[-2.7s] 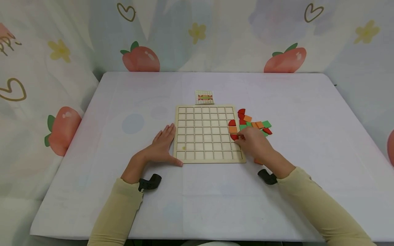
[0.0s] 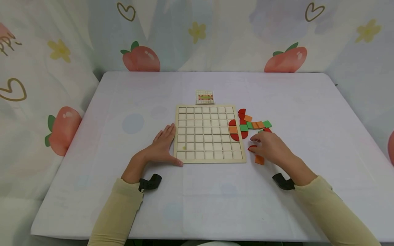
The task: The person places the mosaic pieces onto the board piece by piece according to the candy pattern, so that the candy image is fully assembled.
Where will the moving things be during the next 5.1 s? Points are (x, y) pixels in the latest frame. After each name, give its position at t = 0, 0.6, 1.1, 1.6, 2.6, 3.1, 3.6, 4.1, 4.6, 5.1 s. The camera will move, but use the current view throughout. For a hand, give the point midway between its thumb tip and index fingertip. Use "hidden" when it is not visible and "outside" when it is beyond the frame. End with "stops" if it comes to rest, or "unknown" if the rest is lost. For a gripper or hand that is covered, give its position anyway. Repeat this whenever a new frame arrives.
red quarter-circle mosaic piece: (252, 148) (252, 148) (252, 148) (251, 147) (244, 133) (233, 126) (228, 124) (225, 122) stops
right hand: (256, 146) (257, 149) (257, 151) (255, 151) (247, 136) (237, 131) (231, 126) stops

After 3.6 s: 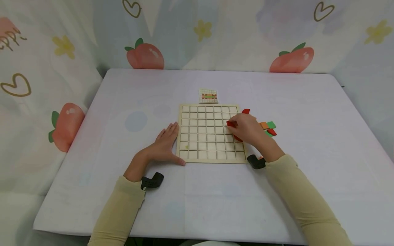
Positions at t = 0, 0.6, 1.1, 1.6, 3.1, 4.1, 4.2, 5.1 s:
right hand: (235, 126) (232, 124) (232, 126) (234, 127) (238, 123) (254, 126) (256, 126) (254, 129)

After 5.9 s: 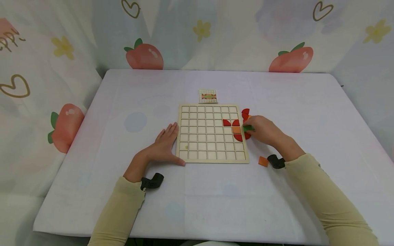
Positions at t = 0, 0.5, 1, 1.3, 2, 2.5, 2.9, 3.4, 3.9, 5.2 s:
green square mosaic piece: (248, 128) (248, 128) (248, 128) (248, 127) (241, 127) (235, 128) (231, 129) (229, 129) stops
right hand: (252, 131) (252, 131) (252, 132) (251, 130) (245, 130) (239, 131) (236, 131) (233, 132) stops

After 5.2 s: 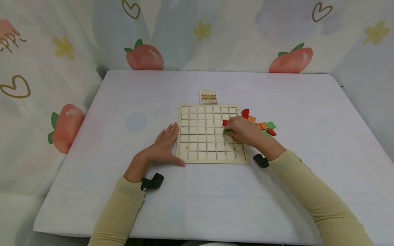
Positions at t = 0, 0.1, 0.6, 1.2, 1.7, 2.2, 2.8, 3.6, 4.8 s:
right hand: (233, 134) (233, 134) (241, 133) (249, 133) (251, 136) unknown

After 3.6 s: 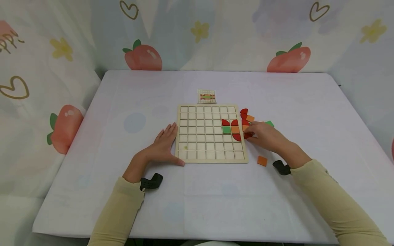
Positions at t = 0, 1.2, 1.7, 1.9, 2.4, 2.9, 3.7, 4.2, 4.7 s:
red quarter-circle mosaic piece: (248, 135) (250, 135) (250, 135) (250, 134) (246, 134) (240, 134) (232, 137) (229, 137) (228, 137)
right hand: (253, 137) (254, 139) (254, 138) (255, 137) (251, 136) (245, 137) (236, 140) (233, 141) (232, 141)

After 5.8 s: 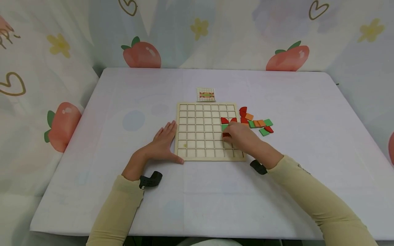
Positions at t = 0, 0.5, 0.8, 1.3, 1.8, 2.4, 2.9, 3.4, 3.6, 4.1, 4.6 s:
right hand: (229, 138) (229, 139) (229, 139) (238, 133) (249, 127) (256, 127) stops

